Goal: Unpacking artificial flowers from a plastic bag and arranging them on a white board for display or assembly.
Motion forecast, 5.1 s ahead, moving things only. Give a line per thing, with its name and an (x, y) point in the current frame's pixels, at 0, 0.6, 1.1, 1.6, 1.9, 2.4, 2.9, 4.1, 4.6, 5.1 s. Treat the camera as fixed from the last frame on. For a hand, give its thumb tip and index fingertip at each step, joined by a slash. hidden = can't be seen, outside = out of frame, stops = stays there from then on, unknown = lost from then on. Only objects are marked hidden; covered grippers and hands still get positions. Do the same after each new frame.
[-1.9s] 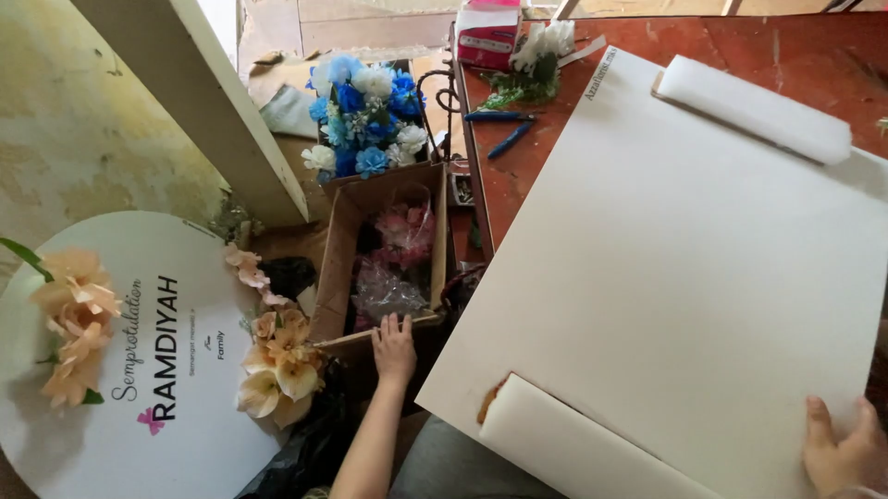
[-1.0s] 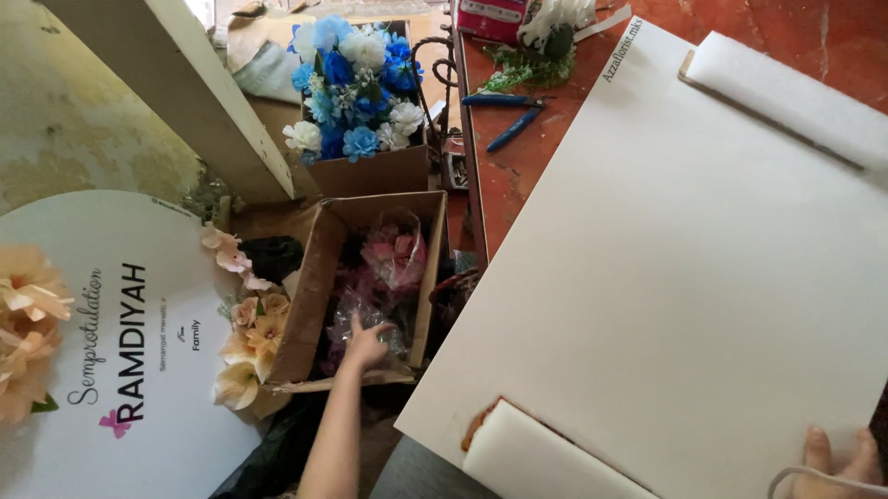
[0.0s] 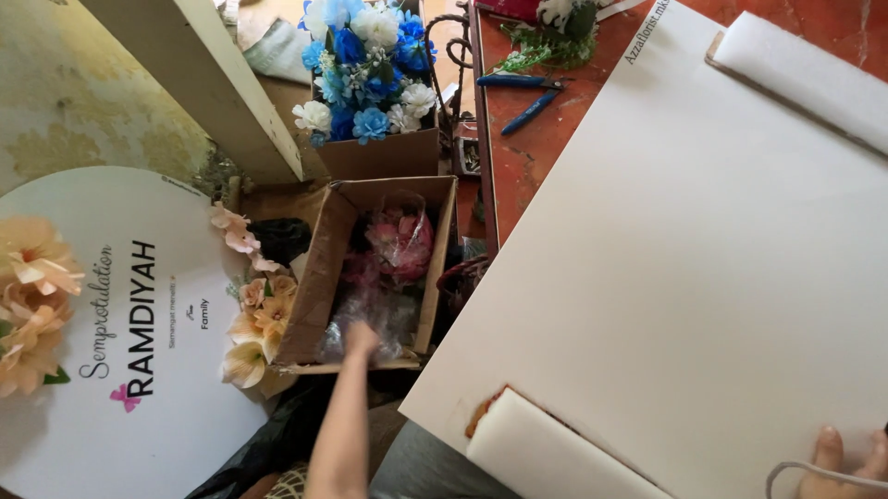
clear plastic bag of pink flowers: (398, 238) (398, 238) (405, 265) (383, 210) (371, 115) (762, 246) outside outside (828, 427) (835, 432)
small pale pink rosebud: hidden hidden hidden hidden hidden hidden hidden hidden (526, 340) (653, 248)
left hand: (372, 324)/(370, 326) (409, 290)/(414, 283) (388, 307)/(384, 306) (307, 210)/(321, 184) (245, 119)/(271, 130) (600, 160)/(630, 116) (664, 359)/(669, 386) (585, 377)/(597, 350) (534, 333)/(552, 331) (634, 240)/(642, 203)
right hand: (832, 427)/(881, 430) (827, 434)/(875, 435) (823, 430)/(870, 429) (816, 431)/(865, 432) (815, 435)/(869, 437) outside/(816, 457) (801, 470)/outside (847, 466)/outside (865, 492)/outside outside

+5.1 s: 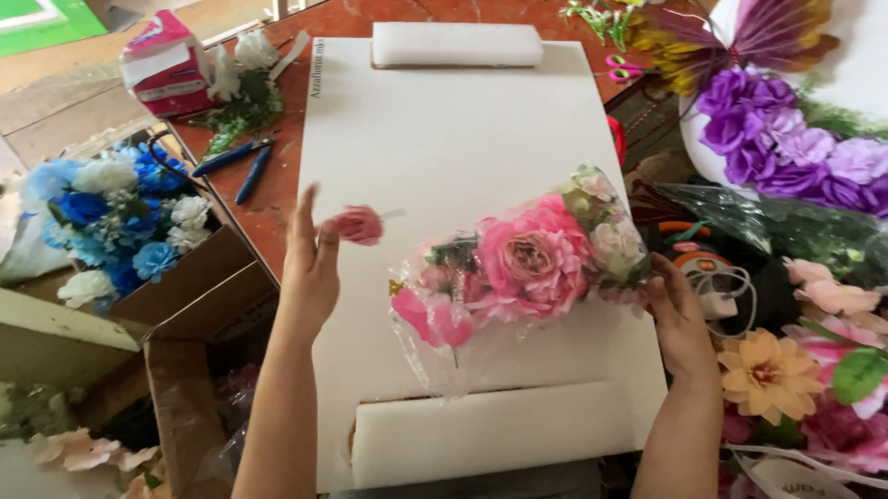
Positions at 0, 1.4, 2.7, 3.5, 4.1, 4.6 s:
small pale pink rosebud: (359, 225) (400, 242) (400, 242) (400, 242) (400, 242) hidden
bright pink flower with thin stem: (433, 316) (369, 219) hidden (367, 174) stops
dusty pink rosebud with long stem: hidden hidden (343, 129) (405, 150) (405, 150) hidden
small golden sprig: (395, 287) (395, 287) (326, 155) (370, 147) stops
small pink rose: hidden hidden (397, 181) (425, 179) (425, 179) hidden
large pink and white dahlia: hidden hidden hidden hidden (392, 328) (398, 183)
left hand: (324, 230)/(313, 201) (345, 266)/(296, 216) (383, 186)/(382, 174) (484, 346)/(483, 251) (379, 346)/(383, 314) (388, 199)/(379, 197)
right hand: (658, 279)/(652, 256) (636, 282)/(632, 278) (634, 284)/(628, 275) (630, 282)/(623, 277) (638, 285)/(632, 285) (638, 284)/(633, 287)

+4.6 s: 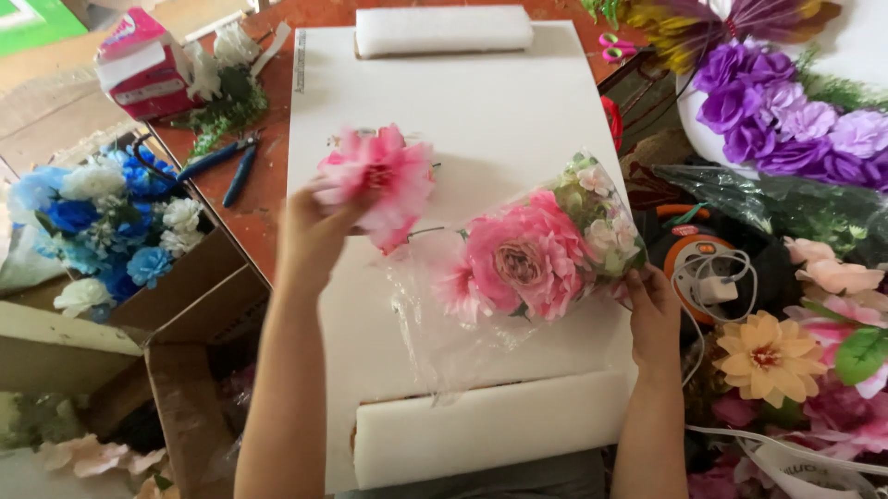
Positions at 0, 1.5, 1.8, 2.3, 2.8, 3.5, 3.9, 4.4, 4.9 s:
clear plastic bag of pink flowers: (520, 266) (518, 257) (546, 262) (549, 272) (552, 273) (582, 294) (583, 292) (578, 284) (561, 263)
dusty pink rosebud with long stem: hidden hidden hidden hidden hidden hidden (465, 144) (468, 120) (500, 110)
large pink and white dahlia: (376, 177) (409, 144) (409, 144) (409, 144) (409, 144) (409, 144) (409, 144) (409, 144) (399, 110)
bunch of pink blossoms: hidden (433, 259) (406, 243) (337, 214) (353, 178) (492, 132) (467, 163) (504, 145) (504, 145)
left hand: (372, 193)/(363, 191) (425, 308)/(409, 275) (395, 297)/(353, 246) (301, 238)/(293, 210) (351, 213)/(277, 164) (479, 167)/(501, 124) (474, 200)/(485, 146) (423, 247)/(379, 167) (439, 214)/(419, 141)
right hand: (633, 268)/(627, 270) (650, 231)/(642, 236) (684, 244)/(673, 251) (680, 261)/(673, 268) (682, 271)/(672, 278) (722, 295)/(712, 302) (716, 291)/(703, 294) (720, 274)/(700, 274) (680, 283)/(674, 277)

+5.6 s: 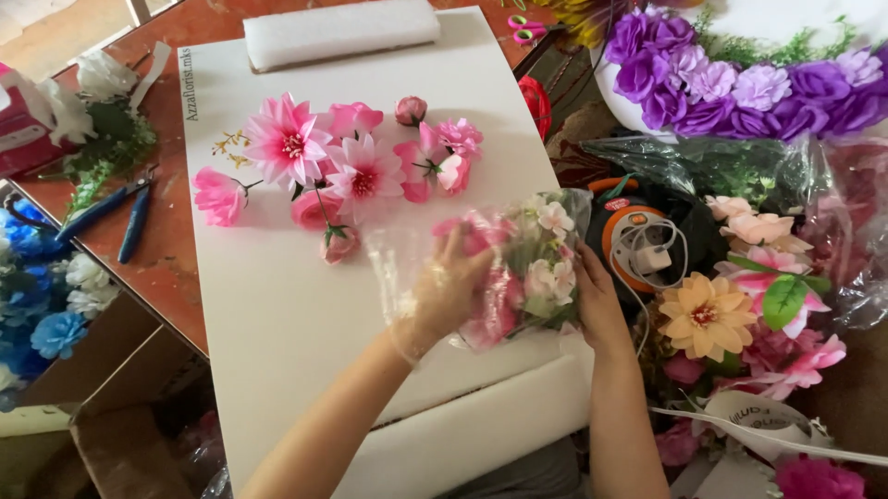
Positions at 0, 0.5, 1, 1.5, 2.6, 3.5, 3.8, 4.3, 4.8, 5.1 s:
clear plastic bag of pink flowers: (493, 274) (501, 269) (535, 277) (531, 277) (534, 291) (561, 293) (555, 290) (550, 289) (559, 255) (620, 184)
deep pink dahlia: hidden (365, 262) (372, 186) (363, 218) stops
floppy pink flower stem: hidden hidden (367, 249) (357, 290) (378, 377) stops
pale blossom sprig with green leaves: (544, 256) (544, 256) (544, 256) (544, 256) (599, 274) (484, 274) (480, 272) (465, 285) stops
medium pink daisy-like flower: hidden hidden hidden hidden hidden (503, 339) (503, 339) (503, 339) (503, 339) (550, 313)
left hand: (480, 288)/(500, 255) (347, 267)/(350, 240) (361, 196)/(326, 193) (354, 275)/(348, 231) (553, 360)/(574, 271) (389, 311)/(396, 305) (387, 319)/(381, 299) (347, 415)/(307, 363) (364, 386)/(341, 332) (338, 392)/(319, 360)
right hand: (577, 259)/(577, 239) (610, 255)/(609, 238) (641, 270)/(639, 254) (632, 270)/(630, 253) (621, 276)/(617, 265) (680, 276)/(674, 274) (659, 279)/(654, 266) (609, 298)/(631, 245) (604, 260)/(621, 203) (691, 167)/(725, 111)

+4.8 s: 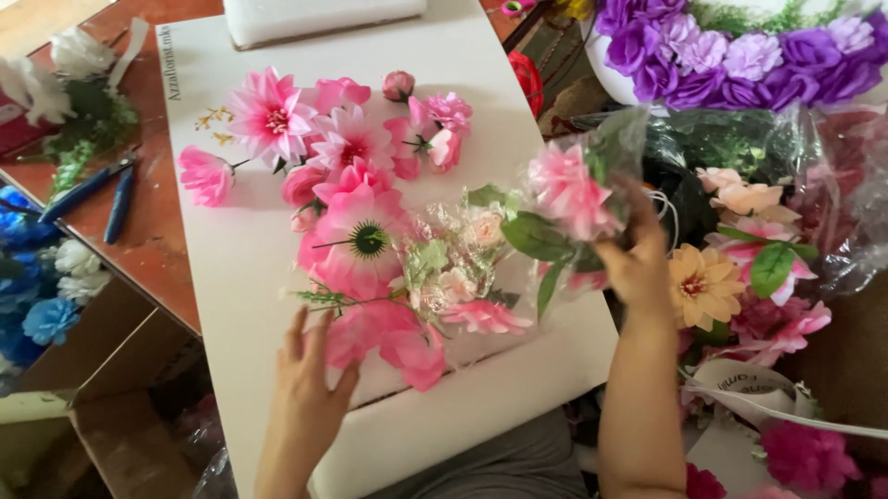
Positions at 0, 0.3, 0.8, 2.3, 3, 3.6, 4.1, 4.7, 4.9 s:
clear plastic bag of pink flowers: (548, 229) (606, 151) (543, 59) (666, 76) (625, 110) (651, 113) (669, 112) (644, 121) (643, 121)
floppy pink flower stem: (388, 342) (388, 342) (388, 342) (388, 342) (388, 342) (362, 342) (369, 335) (370, 366) (370, 366)
large pink flower with yellow centre: (365, 241) (365, 241) (365, 241) (365, 241) (365, 241) (365, 241) (365, 241) (363, 245) (383, 236)
medium pink daisy-like flower: (486, 316) (536, 283) (537, 258) stops
left hand: (356, 364)/(331, 311) (330, 369)/(310, 338) (324, 335)/(289, 291) (316, 212)/(309, 218) (233, 301)/(218, 290) (315, 300)/(323, 298) (345, 265)/(324, 280) (368, 295)/(365, 270) (388, 284)/(409, 256)
right hand: (593, 232)/(609, 174) (677, 131)/(710, 70) (599, 31)/outside (564, 122)/(560, 108) (576, 184)/(547, 170) (642, 174)/(586, 167) (631, 145)/(590, 149) (623, 153)/(584, 156) (607, 162)/(569, 163)

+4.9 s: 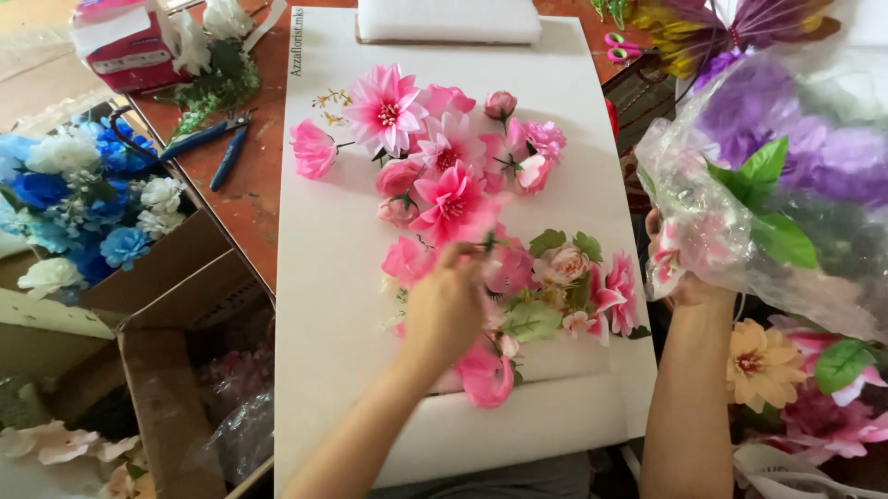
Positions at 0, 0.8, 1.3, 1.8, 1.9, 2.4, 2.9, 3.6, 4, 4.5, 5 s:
clear plastic bag of pink flowers: (749, 187) (752, 193) (749, 208) (756, 213) (751, 216) (748, 227) (731, 230) (682, 293) (580, 236) (537, 235) (539, 249)
bunch of pink blossoms: (484, 148) (484, 148) (483, 152) (531, 166) stops
deep pink dahlia: (450, 205) (475, 217) (494, 247) (494, 247) (494, 247) (494, 247) (494, 247) (494, 247) (494, 247) hidden hidden
large pink flower with yellow centre: (486, 238) (559, 286) (559, 286) (559, 286) (559, 286) (559, 286) (559, 286) (559, 286) hidden hidden hidden
left hand: (468, 285)/(492, 264) (438, 267)/(454, 250) (444, 214)/(447, 198) (446, 207)/(450, 191) (408, 186)/(412, 173) (382, 248)/(377, 199) (374, 293)/(391, 263) (373, 309)/(371, 265) (515, 338)/(494, 345) (435, 257)/(428, 266) (422, 260)/(421, 259)
right hand: (701, 219)/(659, 211) (687, 222)/(655, 219) (672, 251)/(642, 254) (682, 250)/(651, 238) (684, 252)/(653, 235) (678, 234)/(640, 249) (680, 218)/(633, 217) (740, 197)/(681, 165) (640, 286)/(633, 239) (686, 272)/(649, 204) (646, 283)/(673, 221)

